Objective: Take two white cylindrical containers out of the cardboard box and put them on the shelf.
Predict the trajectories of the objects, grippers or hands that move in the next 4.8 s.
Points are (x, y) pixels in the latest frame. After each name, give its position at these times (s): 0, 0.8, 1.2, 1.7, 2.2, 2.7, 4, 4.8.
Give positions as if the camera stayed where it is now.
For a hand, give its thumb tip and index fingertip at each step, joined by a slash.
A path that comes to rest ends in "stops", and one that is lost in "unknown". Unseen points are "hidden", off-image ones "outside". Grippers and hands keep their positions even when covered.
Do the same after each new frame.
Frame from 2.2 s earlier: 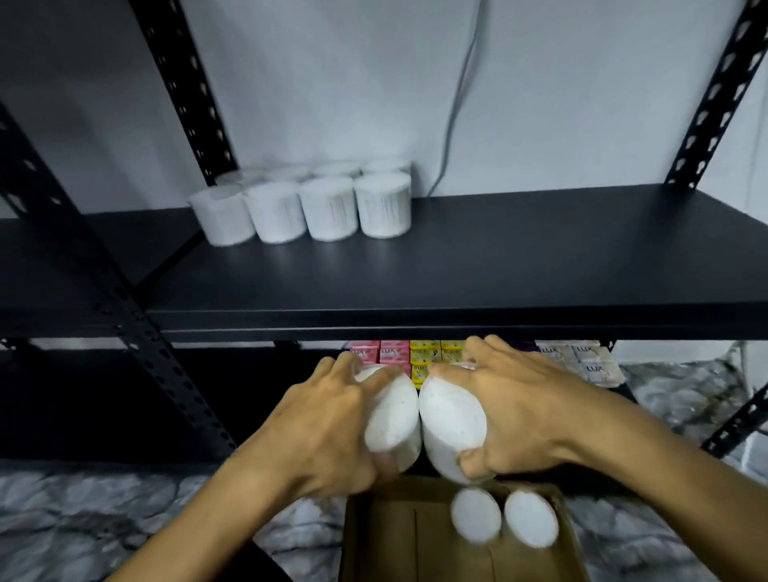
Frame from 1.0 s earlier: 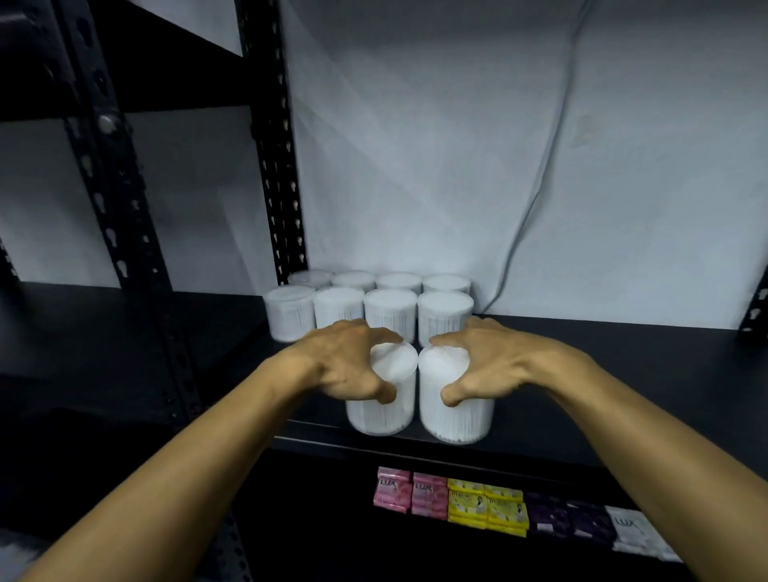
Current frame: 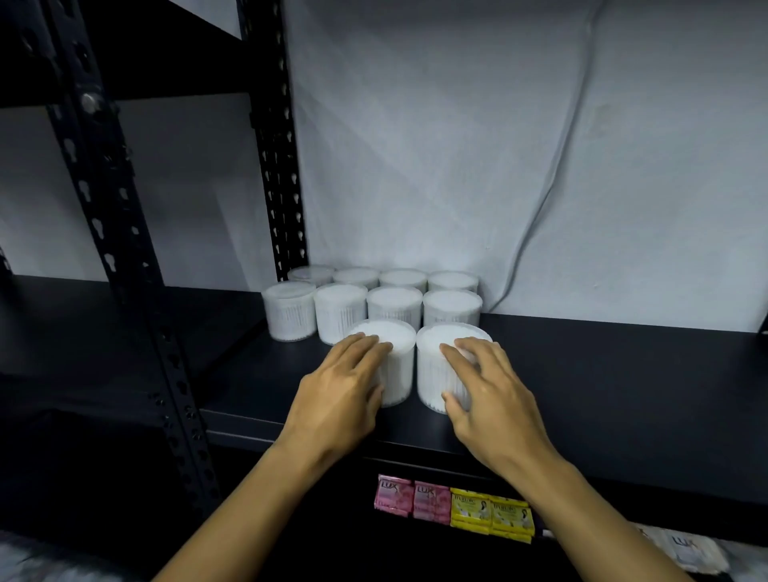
white cotton bud tub: (386, 362) (385, 348) (387, 348) (368, 341) stops
white cotton bud tub: (451, 367) (445, 354) stops
white cotton bud tub: outside outside outside outside outside outside outside (338, 533)
white cotton bud tub: outside outside outside outside outside outside outside (423, 562)
left hand: (378, 398)/(385, 348) (378, 375)/(384, 331) (383, 372)/(383, 322) (495, 524)/(504, 486) outside outside outside (348, 561)/(365, 434)
right hand: (448, 402)/(445, 351) (443, 386)/(441, 339) (446, 384)/(453, 329) (560, 550)/(544, 522) outside outside outside outside/(391, 447)

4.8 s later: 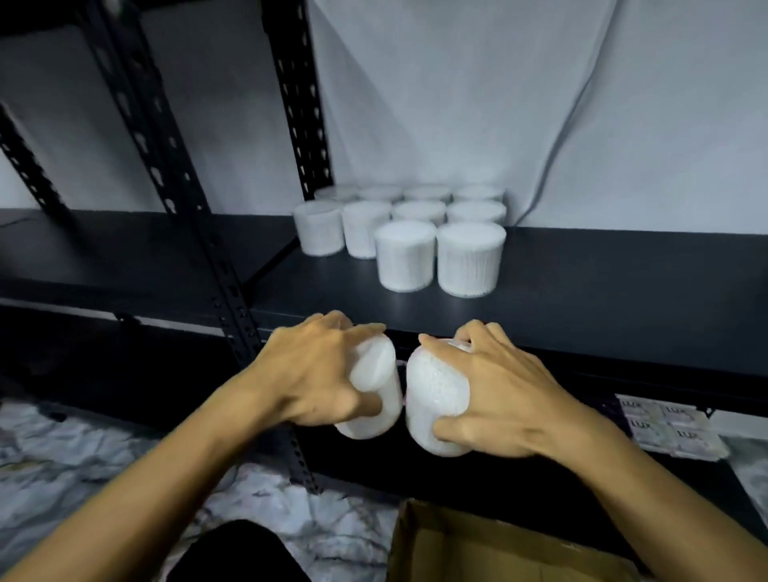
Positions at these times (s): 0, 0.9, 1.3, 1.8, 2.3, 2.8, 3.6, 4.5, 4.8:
white cotton bud tub: (371, 386) (282, 286) (285, 278) (279, 263) (291, 247) stops
white cotton bud tub: (439, 398) (341, 282) (337, 278) (333, 265) (338, 251) (341, 248) (340, 248) (346, 247) (346, 247)
left hand: (379, 402)/(390, 317) (290, 283)/(309, 235) (285, 292)/(286, 229) (264, 281)/(270, 250) (277, 261)/(283, 230) (280, 256)/(284, 232) (281, 255)/(282, 226) (429, 254)/(411, 229) (437, 255)/(423, 236)
right hand: (431, 425)/(413, 323) (327, 289)/(337, 237) (324, 305)/(335, 238) (339, 294)/(330, 248) (344, 275)/(328, 229) (340, 270)/(331, 226) (340, 264)/(335, 213) (451, 261)/(463, 209) (461, 262)/(469, 218)

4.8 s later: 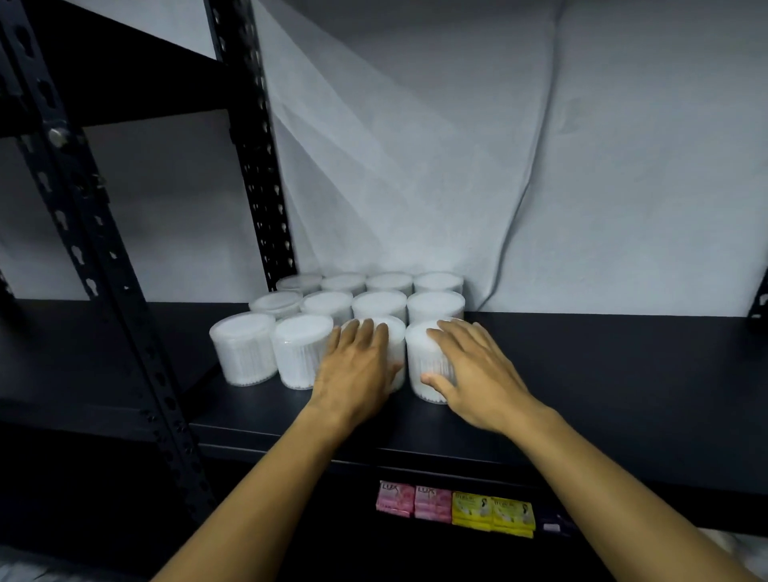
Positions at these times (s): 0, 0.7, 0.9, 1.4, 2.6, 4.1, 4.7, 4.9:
white cotton bud tub: (382, 352) (492, 385) (489, 387) (481, 389) (484, 393) (497, 395) stops
white cotton bud tub: (436, 361) (557, 395) (554, 393) (556, 393) (562, 396) (571, 397) stops
left hand: (397, 359)/(383, 338) (501, 402)/(490, 347) (489, 410)/(484, 338) (514, 382)/(470, 297) (483, 385)/(479, 303) (514, 384)/(464, 302) (506, 394)/(466, 308) (504, 394)/(466, 310)
right hand: (422, 369)/(427, 320) (557, 420)/(542, 356) (562, 418)/(542, 347) (541, 398)/(539, 313) (570, 393)/(533, 317) (567, 395)/(582, 316) (596, 404)/(574, 320) (596, 402)/(575, 320)

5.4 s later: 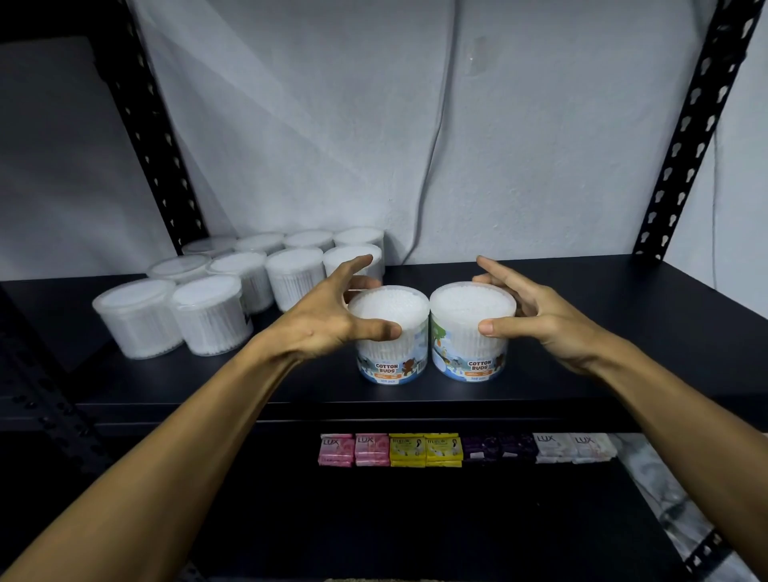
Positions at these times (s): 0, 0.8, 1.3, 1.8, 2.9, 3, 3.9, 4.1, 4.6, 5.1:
white cotton bud tub: (391, 335) (390, 335) (393, 334) (449, 313) (578, 254) (577, 251) (575, 243) stops
white cotton bud tub: (470, 332) (470, 331) (469, 330) (523, 311) (636, 250) (634, 247) (625, 240) stops
left hand: (399, 332)/(376, 257) (401, 367)/(370, 281) (400, 351)/(373, 298) (461, 321)/(435, 278) (598, 253)/(567, 227) (597, 250)/(566, 225) (595, 243)/(563, 218) stops
right hand: (485, 334)/(472, 261) (479, 340)/(487, 264) (465, 348)/(485, 294) (519, 324)/(536, 281) (636, 255)/(649, 224) (633, 251)/(645, 220) (626, 243)/(635, 214) stops

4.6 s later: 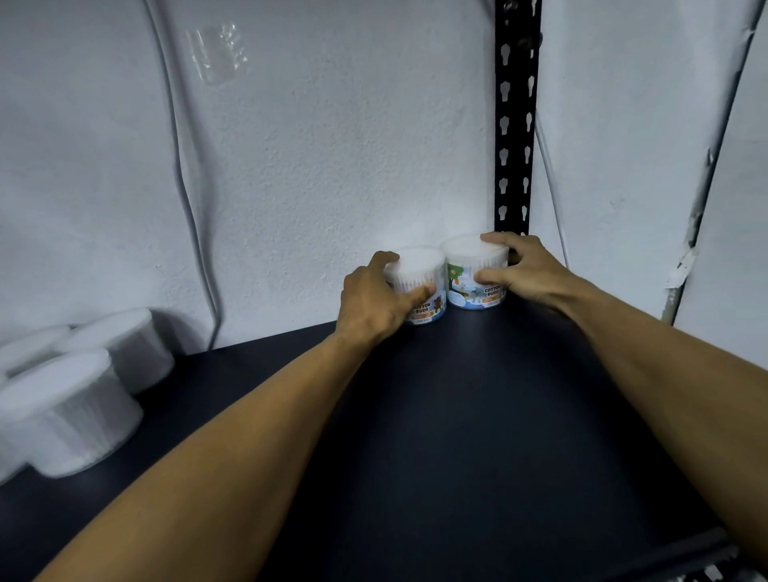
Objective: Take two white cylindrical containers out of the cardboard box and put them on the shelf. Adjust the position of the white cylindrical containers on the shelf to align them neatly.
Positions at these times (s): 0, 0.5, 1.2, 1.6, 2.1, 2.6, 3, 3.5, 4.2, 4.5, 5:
white cotton bud tub: outside outside outside outside outside outside outside (70, 552) (93, 549) stops
white cotton bud tub: (66, 413) (66, 413) (66, 413) (66, 413) (66, 413) (57, 418) (47, 459) (174, 552) (194, 554) (182, 558) (200, 541)
left hand: (431, 286)/(393, 255) (434, 285)/(393, 254) (435, 286)/(387, 247) (363, 282)/(334, 240) outside outside outside outside outside/(16, 412) outside/(49, 400) outside/(28, 402)
right hand: (476, 277)/(480, 237) (475, 279)/(481, 235) (477, 282)/(489, 216) (478, 271)/(502, 204) (80, 362)/(86, 317) outside/(6, 396) outside outside/(65, 545) outside/(142, 401) outside/(74, 431) outside/(168, 393)

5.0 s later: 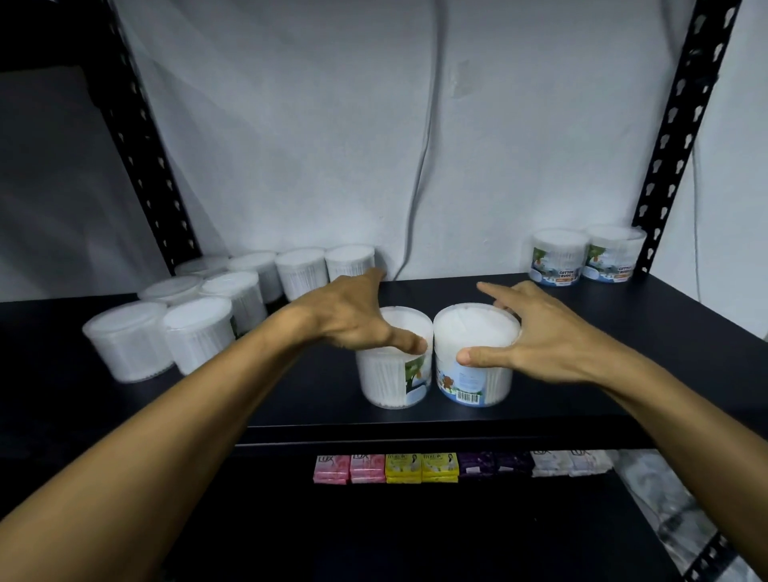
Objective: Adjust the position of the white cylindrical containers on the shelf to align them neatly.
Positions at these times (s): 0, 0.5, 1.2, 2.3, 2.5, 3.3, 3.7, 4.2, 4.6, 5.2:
white cotton bud tub: (395, 358) (394, 358) (398, 357) (400, 357) (400, 357) (399, 356) (399, 356) (400, 357) (427, 343) (474, 301)
white cotton bud tub: (474, 355) (475, 354) (478, 353) (479, 351) (480, 352) (478, 352) (479, 352) (480, 352) (500, 340) (533, 297)
left hand: (429, 344)/(387, 274) (412, 351)/(403, 276) (404, 360)/(395, 277) (409, 356)/(377, 276) (408, 356)/(378, 277) (410, 356)/(379, 281) (413, 356)/(379, 282) (411, 375)/(392, 330) (435, 350)/(418, 316) (487, 298)/(465, 275)
right hand: (458, 359)/(471, 278) (476, 362)/(468, 278) (488, 358)/(485, 282) (497, 353)/(496, 286) (497, 353)/(497, 286) (492, 355)/(497, 288) (490, 354)/(496, 288) (478, 375)/(493, 318) (506, 349)/(514, 310) (539, 300)/(545, 271)

